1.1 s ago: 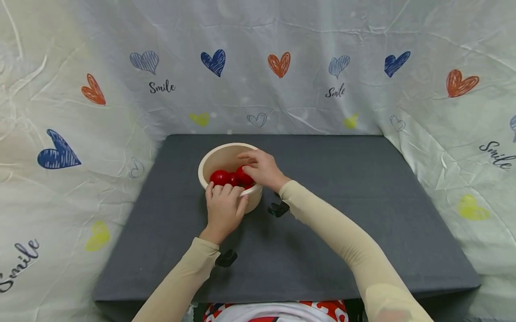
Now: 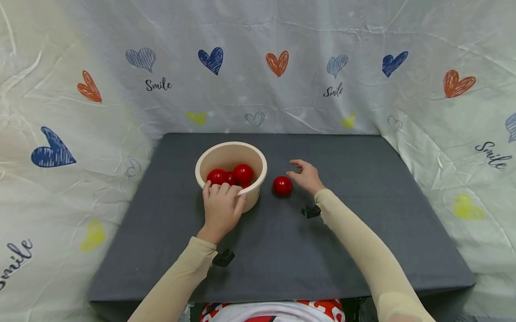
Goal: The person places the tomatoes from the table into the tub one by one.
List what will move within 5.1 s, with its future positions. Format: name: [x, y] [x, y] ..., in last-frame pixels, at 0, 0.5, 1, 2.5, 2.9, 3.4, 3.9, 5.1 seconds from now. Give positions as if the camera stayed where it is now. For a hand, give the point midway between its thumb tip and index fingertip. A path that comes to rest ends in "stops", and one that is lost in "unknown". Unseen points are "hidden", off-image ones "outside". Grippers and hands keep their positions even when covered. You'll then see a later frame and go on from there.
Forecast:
red tomato: [282, 187] [281, 186] [282, 186] [291, 149] [277, 134] [249, 144] [237, 160] [243, 175]
right hand: [273, 167] [266, 176] [264, 180] [273, 146] [260, 132] [232, 143] [221, 157] [222, 167]

